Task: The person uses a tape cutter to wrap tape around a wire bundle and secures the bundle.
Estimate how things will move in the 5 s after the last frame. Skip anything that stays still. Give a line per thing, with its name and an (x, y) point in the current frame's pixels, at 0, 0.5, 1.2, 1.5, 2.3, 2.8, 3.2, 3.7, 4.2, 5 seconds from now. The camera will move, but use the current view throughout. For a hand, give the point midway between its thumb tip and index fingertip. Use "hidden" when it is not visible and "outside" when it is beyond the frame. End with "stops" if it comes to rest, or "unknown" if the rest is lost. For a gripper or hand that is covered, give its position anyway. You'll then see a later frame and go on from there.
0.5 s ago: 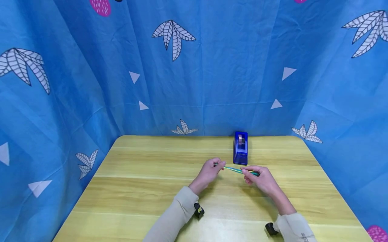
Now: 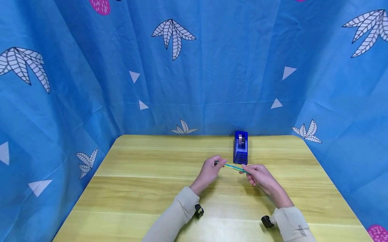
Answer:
right hand: (242, 168) (243, 169) (245, 166) (245, 161) (246, 165) (247, 163) (248, 162) (249, 160) (247, 163) (246, 163)

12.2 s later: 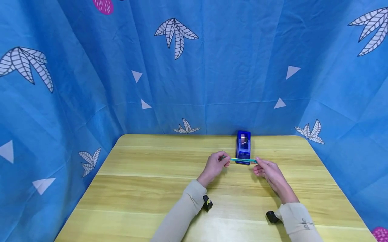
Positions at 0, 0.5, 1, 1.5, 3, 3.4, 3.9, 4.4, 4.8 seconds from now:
left hand: (232, 158) (231, 158) (236, 159) (241, 155) stops
right hand: (254, 160) (252, 160) (251, 160) (251, 160) (252, 159) (249, 155) (245, 156) stops

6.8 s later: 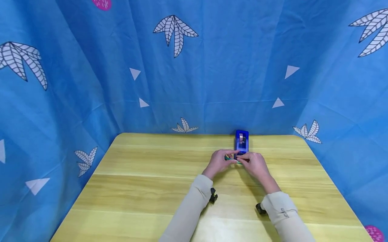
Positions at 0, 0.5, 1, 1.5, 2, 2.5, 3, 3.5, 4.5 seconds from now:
green and yellow wire bundle: (238, 161) (238, 161) (236, 161) (233, 161) (232, 162) stops
left hand: (239, 155) (239, 155) (238, 155) (232, 157) (229, 161) stops
right hand: (239, 157) (238, 157) (237, 157) (236, 158) (234, 160) (233, 162) stops

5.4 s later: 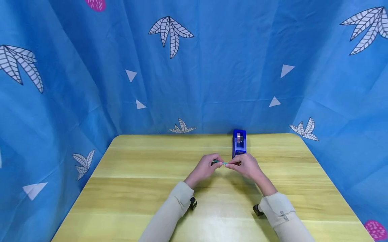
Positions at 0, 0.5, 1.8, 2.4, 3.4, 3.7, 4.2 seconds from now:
green and yellow wire bundle: (226, 163) (226, 165) (229, 165) (226, 165) (217, 162) (217, 164) (215, 165)
left hand: (224, 163) (223, 164) (219, 164) (215, 165) (204, 162) (203, 163) (202, 165)
right hand: (228, 165) (229, 167) (237, 166) (237, 165) (230, 161) (229, 163) (228, 164)

